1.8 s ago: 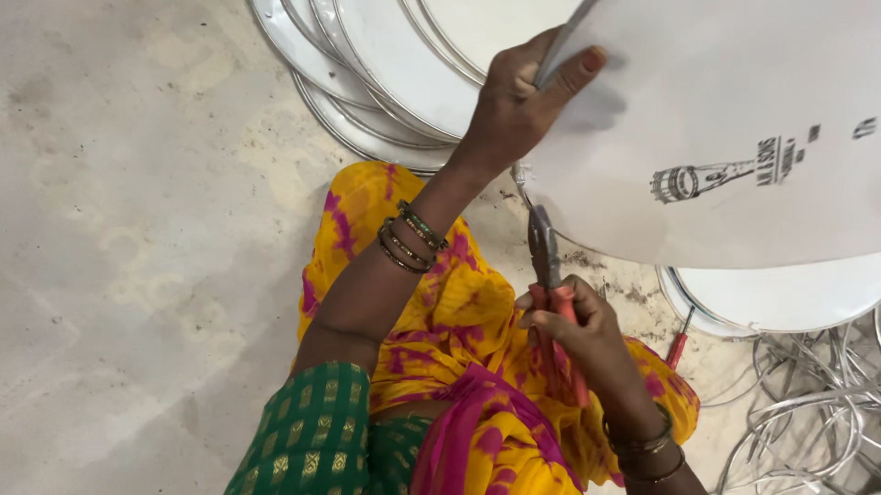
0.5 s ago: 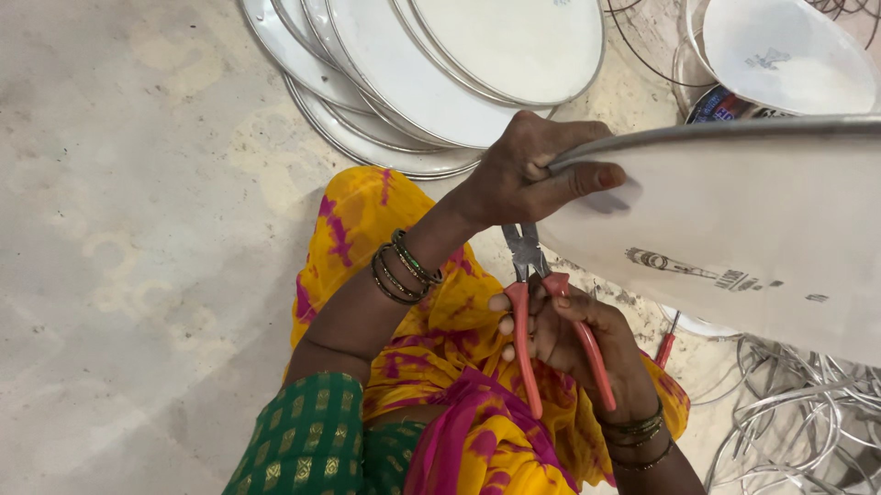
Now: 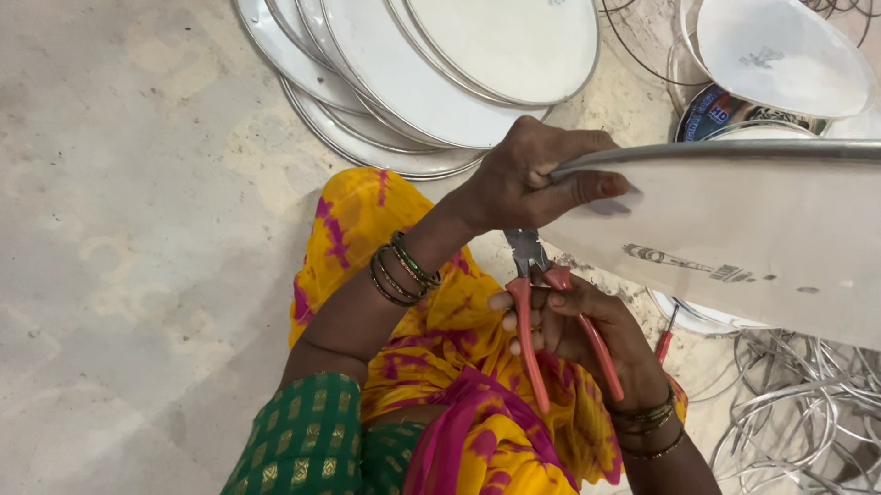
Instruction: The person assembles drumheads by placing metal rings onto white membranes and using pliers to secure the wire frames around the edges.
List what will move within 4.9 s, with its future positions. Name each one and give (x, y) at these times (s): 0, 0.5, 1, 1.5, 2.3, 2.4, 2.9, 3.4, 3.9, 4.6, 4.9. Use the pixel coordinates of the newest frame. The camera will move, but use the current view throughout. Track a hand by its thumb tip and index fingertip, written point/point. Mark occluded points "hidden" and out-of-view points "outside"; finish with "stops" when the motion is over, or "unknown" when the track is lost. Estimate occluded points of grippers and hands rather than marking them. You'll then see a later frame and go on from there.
white drumhead with metal rim: (736, 231) (736, 266) (738, 281) (728, 267) (759, 159) (758, 165) (748, 237) (754, 203) (756, 206) (743, 164) (757, 172)
red-handled pliers: (538, 282) (542, 286) (541, 291) (522, 289) (539, 281) (540, 282) (541, 281) (541, 279) (547, 281) (541, 281) (540, 284)
left hand: (616, 193)/(622, 183) (628, 194)/(626, 187) (645, 182)/(640, 188) (644, 149)/(646, 130) (623, 104)/(625, 101) (629, 125)/(628, 124) (640, 187)/(627, 180) (625, 169)/(617, 165) (623, 190)/(624, 173) (584, 174)/(578, 165) (578, 185)/(569, 174)
right hand: (559, 296)/(521, 286) (550, 311)/(521, 307) (540, 324)/(503, 294) (511, 318)/(492, 285) (556, 291)/(536, 283) (561, 288)/(541, 281) (566, 278)/(534, 276) (568, 277)/(533, 283) (567, 273)/(537, 271) (553, 280)/(541, 279) (536, 281)/(510, 292)

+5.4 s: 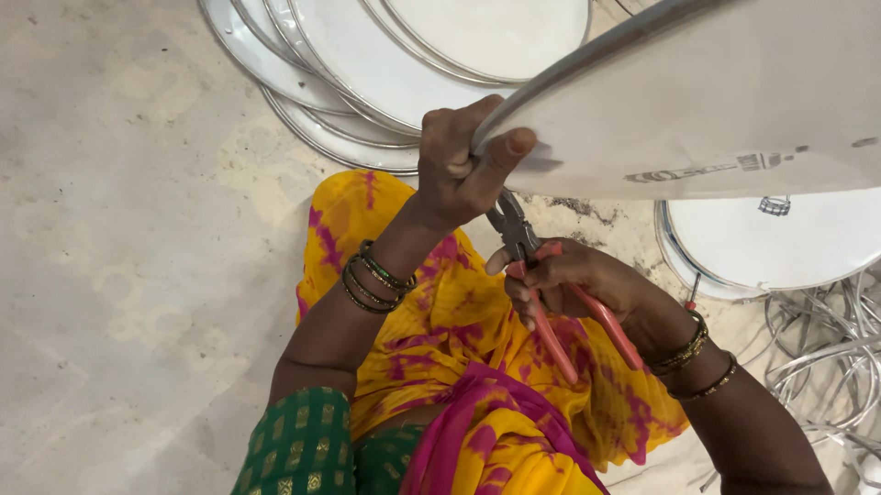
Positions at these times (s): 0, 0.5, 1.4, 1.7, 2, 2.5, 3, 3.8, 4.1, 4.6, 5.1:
white drumhead with metal rim: (716, 110) (694, 109) (700, 92) (732, 115) (730, 195) (725, 219) (726, 175) (680, 75) (646, 50) (637, 40) (646, 67)
red-handled pliers: (531, 267) (533, 268) (528, 274) (529, 276) (535, 282) (533, 281) (527, 274) (527, 236) (536, 242) (651, 212) (718, 181)
left hand: (530, 135)/(524, 129) (525, 97)/(527, 95) (497, 51)/(508, 76) (542, 121)/(547, 116) (572, 180)/(569, 169) (568, 185)/(559, 183) (566, 144)/(548, 152) (457, 21)/(468, 66) (420, 36)/(433, 29) (441, 82)/(468, 76) (516, 156)/(540, 166)
right hand: (526, 274)/(498, 276) (529, 285)/(495, 271) (527, 288)/(490, 258) (532, 284)/(492, 263) (546, 284)/(510, 287) (521, 289)/(509, 296) (514, 289)/(497, 286) (529, 233)/(532, 225) (517, 256)/(517, 245) (647, 202)/(632, 181) (668, 171)/(684, 171)

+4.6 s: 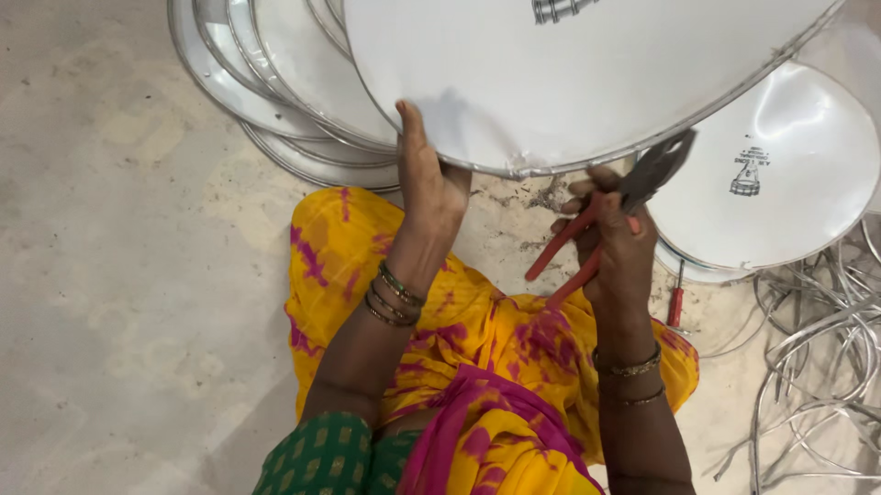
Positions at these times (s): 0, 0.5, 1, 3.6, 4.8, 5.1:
white drumhead with metal rim: (578, 48) (592, 72) (607, 87) (662, 182) (599, 180) (589, 176)
red-handled pliers: (617, 206) (673, 170) (701, 182) (689, 477) hidden hidden
red-handled screwdriver: (677, 294) (677, 294) hidden (637, 302) (701, 271) (670, 282)
left hand: (403, 106)/(430, 98) (485, 167)/(510, 174) (533, 201)/(572, 223) (669, 151)/(687, 81) (653, 132)/(607, 113) (638, 125)/(586, 108)
right hand: (609, 197)/(594, 179) (624, 165)/(640, 164) (644, 186)/(663, 183) (606, 312)/(619, 305) (666, 314)/(663, 286) (655, 316)/(635, 287)

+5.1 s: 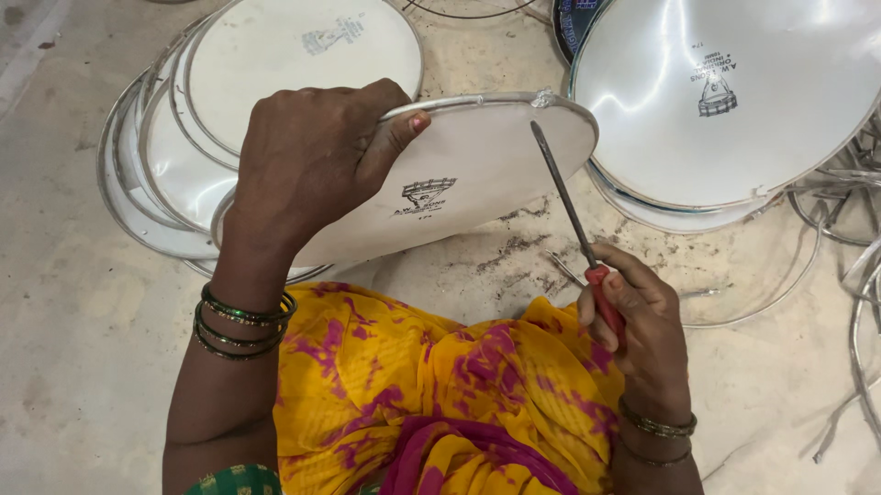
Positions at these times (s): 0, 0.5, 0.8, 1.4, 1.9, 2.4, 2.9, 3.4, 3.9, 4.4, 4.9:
white drumhead with metal rim: (420, 179) (413, 180) (407, 183) (401, 180) (400, 176) (424, 160) (395, 166) (395, 185) (393, 184) (398, 178) (400, 175)
red-handled screwdriver: (581, 237) (568, 220) (550, 220) (542, 207) (520, 175) (525, 149) (518, 156) (519, 172) (513, 182) (508, 167) (508, 158)
left hand: (423, 117)/(388, 122) (416, 118)/(382, 126) (406, 120)/(372, 130) (388, 115)/(360, 132) (394, 101)/(357, 116) (408, 135)/(372, 137) (387, 112)/(385, 75) (414, 105)/(372, 108) (407, 107)/(366, 100) stops
right hand: (615, 273)/(590, 248) (605, 251)/(567, 237) (579, 257)/(542, 236) (571, 253)/(535, 230) (539, 223)/(508, 196) (558, 190)/(512, 173) (533, 216)/(535, 177) (523, 226)/(534, 186) (530, 224)/(517, 185) (514, 206)/(510, 167) (516, 199)/(512, 154)

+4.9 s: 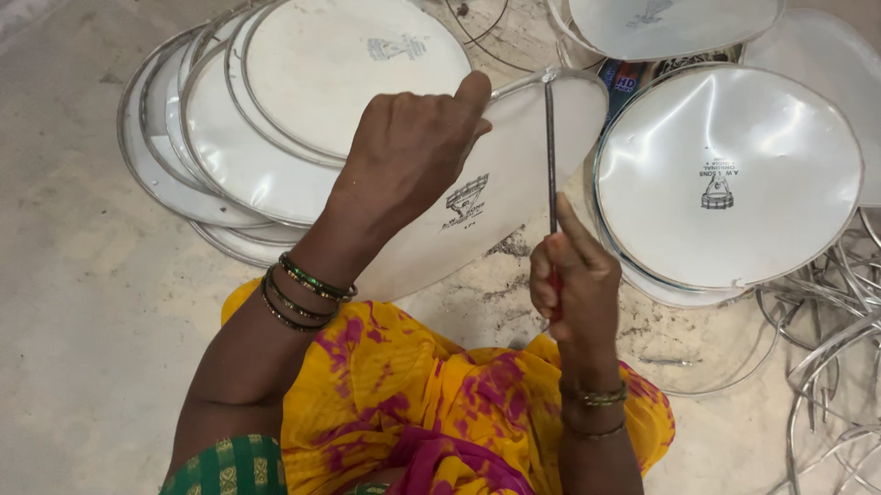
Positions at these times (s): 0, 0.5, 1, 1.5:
white drumhead with metal rim: (464, 190) (459, 188) (459, 189) (484, 195)
red-handled screwdriver: (552, 199) (550, 164) (550, 158) (558, 202)
left hand: (485, 126)/(457, 108) (484, 120)/(459, 100) (482, 115)/(457, 96) (510, 145)/(483, 136)
right hand: (552, 238)/(555, 197) (546, 218)/(565, 176) (535, 221)/(556, 178) (561, 252)/(556, 204)

